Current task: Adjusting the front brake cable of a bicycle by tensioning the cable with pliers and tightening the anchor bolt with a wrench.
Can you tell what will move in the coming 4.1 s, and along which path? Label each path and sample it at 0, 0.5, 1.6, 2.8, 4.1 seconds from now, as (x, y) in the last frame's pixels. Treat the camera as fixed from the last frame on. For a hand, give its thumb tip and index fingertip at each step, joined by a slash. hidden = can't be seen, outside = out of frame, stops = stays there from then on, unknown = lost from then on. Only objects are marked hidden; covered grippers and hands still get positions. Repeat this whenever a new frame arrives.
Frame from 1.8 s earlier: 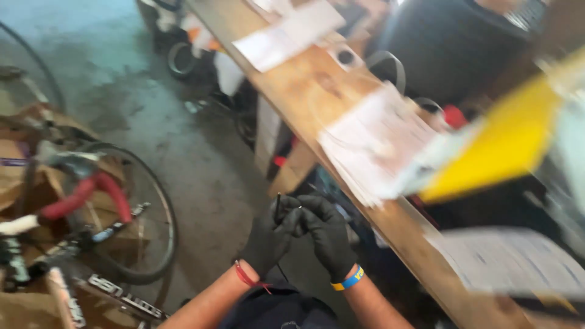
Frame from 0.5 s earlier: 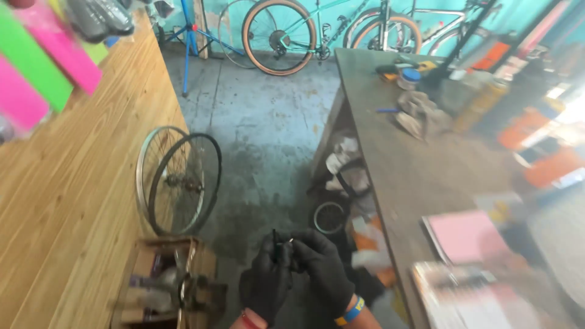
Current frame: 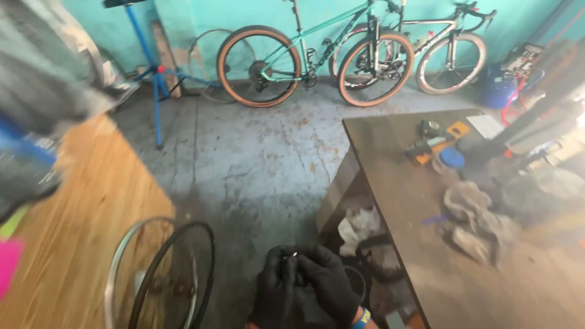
black cable housing: (281, 265) hidden hidden hidden outside
small silver cable ferrule: (295, 254) (261, 113) (146, 13) outside outside
left hand: (290, 258)/(294, 255) (261, 119)/(259, 121) (143, 3)/(142, 3) outside outside
right hand: (296, 259)/(289, 252) (265, 114)/(258, 114) (147, 12)/(144, 14) outside outside

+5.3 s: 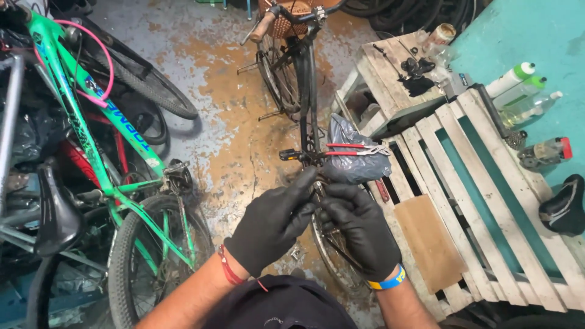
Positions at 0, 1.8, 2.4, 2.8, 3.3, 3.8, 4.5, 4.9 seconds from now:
small silver cable ferrule: hidden (254, 109) (181, 11) outside outside outside outside outside
left hand: (312, 213)/(315, 173) (255, 118)/(258, 103) (197, 8)/(201, 5) outside outside outside outside outside

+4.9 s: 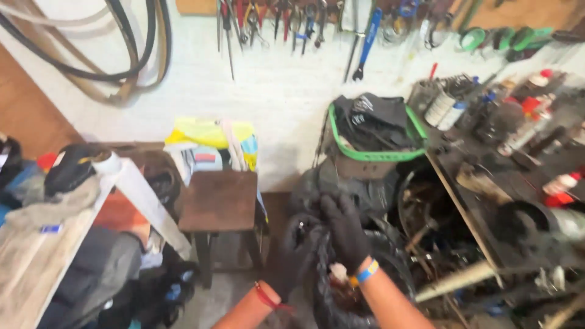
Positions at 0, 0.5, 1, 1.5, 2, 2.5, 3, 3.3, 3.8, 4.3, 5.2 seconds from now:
black cable housing: hidden hidden hidden hidden hidden hidden hidden hidden (374, 302) outside outside
small silver cable ferrule: (301, 225) (280, 103) (280, 93) (279, 85) (279, 78) (282, 88) (302, 136) (313, 181) (383, 303) outside outside
red and black handled cutting pliers: (322, 20) (322, 20) (322, 20) outside outside (303, 28) (340, 159) (353, 249) outside outside outside
left hand: (317, 232)/(317, 226) (287, 103)/(288, 105) (284, 72)/(285, 75) (282, 73)/(282, 76) (285, 77)/(286, 80) (288, 86)/(289, 89) (310, 143)/(311, 145) (319, 189)/(322, 191) (374, 322)/(372, 325) outside outside
right hand: (324, 202)/(318, 200) (286, 59)/(286, 59) (276, 36)/(279, 42) (287, 34)/(286, 35) (286, 27)/(284, 27) (303, 75)/(295, 73) (325, 151)/(334, 139) (321, 215)/(330, 203) outside outside outside

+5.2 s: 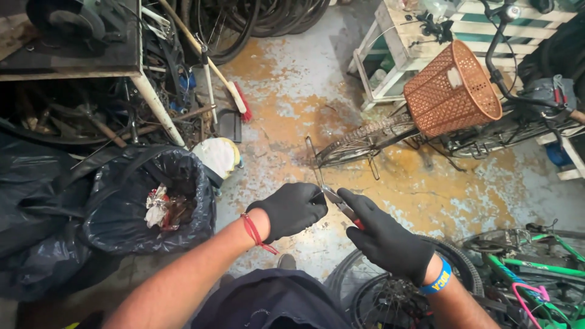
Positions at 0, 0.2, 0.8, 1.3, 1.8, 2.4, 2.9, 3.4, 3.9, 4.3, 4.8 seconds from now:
black cable housing: (316, 195) (316, 194) (316, 191) (317, 190) (316, 189) (316, 189) (319, 189) (319, 189) (315, 189) (319, 179) (303, 245)
small silver cable ferrule: (323, 189) (322, 188) (323, 185) (324, 183) (322, 183) (322, 182) (325, 183) (325, 184) (322, 184) (323, 174) (311, 178)
red and black handled cutting pliers: (347, 211) (347, 210) (346, 207) (347, 206) (346, 206) (344, 205) (350, 205) (348, 207) (348, 212) (354, 219) (309, 239)
left hand: (321, 208)/(315, 214) (322, 207)/(314, 213) (321, 203)/(315, 210) (321, 203)/(317, 209) (321, 202)/(313, 209) (320, 202)/(314, 209) (323, 201)/(317, 208) (323, 202)/(317, 208) (322, 200)/(316, 206) (330, 192)/(329, 195) (341, 183)/(345, 176)
right hand: (349, 230)/(340, 190) (349, 229)/(339, 189) (347, 228)/(339, 187) (348, 226)/(339, 188) (347, 227)/(338, 187) (347, 225)/(339, 187) (349, 224)/(343, 187) (349, 224)/(338, 188) (347, 231)/(339, 196) (341, 222)/(333, 203) (303, 204)/(292, 200)

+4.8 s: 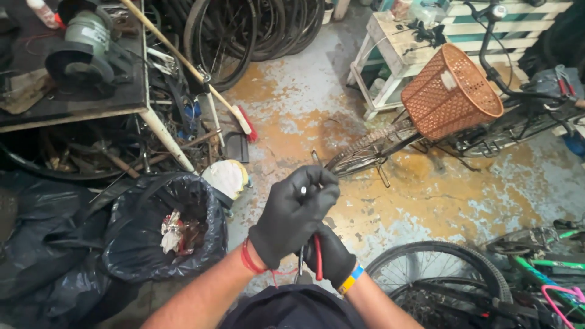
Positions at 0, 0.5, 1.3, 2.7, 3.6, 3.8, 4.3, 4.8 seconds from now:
black cable housing: (301, 256) (291, 201) (341, 188) (311, 181) (311, 183) (311, 182) (309, 186) (309, 188)
small silver cable ferrule: (303, 190) hidden hidden (271, 152) (271, 157) (275, 156) (273, 160) (274, 164)
red and black handled cutting pliers: (315, 251) (327, 209) (356, 179) (341, 199) (340, 201) stops
left hand: (333, 193)/(336, 186) (314, 197)/(317, 187) (320, 152)/(319, 144) (268, 155)/(273, 147) (266, 158)/(271, 153) (271, 161)/(273, 152) (270, 164)/(271, 149) (270, 167)/(275, 154)
right hand: (306, 217)/(296, 214) (326, 186)/(324, 179) (337, 182)/(344, 159) (321, 196)/(323, 186) (322, 197)/(322, 188) (322, 198)/(322, 188) (321, 200)/(322, 191) (322, 204)/(320, 194)

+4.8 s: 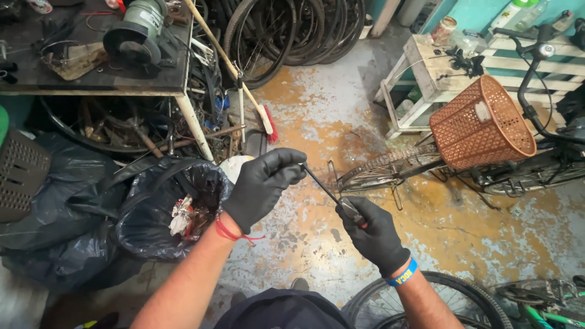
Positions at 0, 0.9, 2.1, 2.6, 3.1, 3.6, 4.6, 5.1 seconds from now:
black cable housing: (332, 196) (326, 199) (321, 203) (314, 196) (316, 198) (322, 200) (357, 249) (362, 270)
small silver cable ferrule: (303, 165) (293, 176) (299, 184) (295, 183) (298, 188) (300, 186) (302, 179) (299, 172)
red and black handled cutting pliers: (356, 216) (342, 220) (333, 207) (318, 213) (322, 215) (345, 197) (338, 190) (337, 187)
left hand: (298, 168)/(305, 156) (287, 177)/(293, 173) (293, 185)/(302, 177) (290, 185)/(296, 177) (291, 189)/(299, 184) (294, 188)/(301, 181) (294, 178)/(303, 169) (299, 173)/(303, 166)
right hand: (341, 213)/(340, 203) (352, 224)/(340, 205) (324, 218)/(316, 199) (331, 221)/(314, 195) (335, 221)/(316, 196) (329, 211)/(323, 202) (317, 196)/(313, 196) (319, 189)/(318, 184)

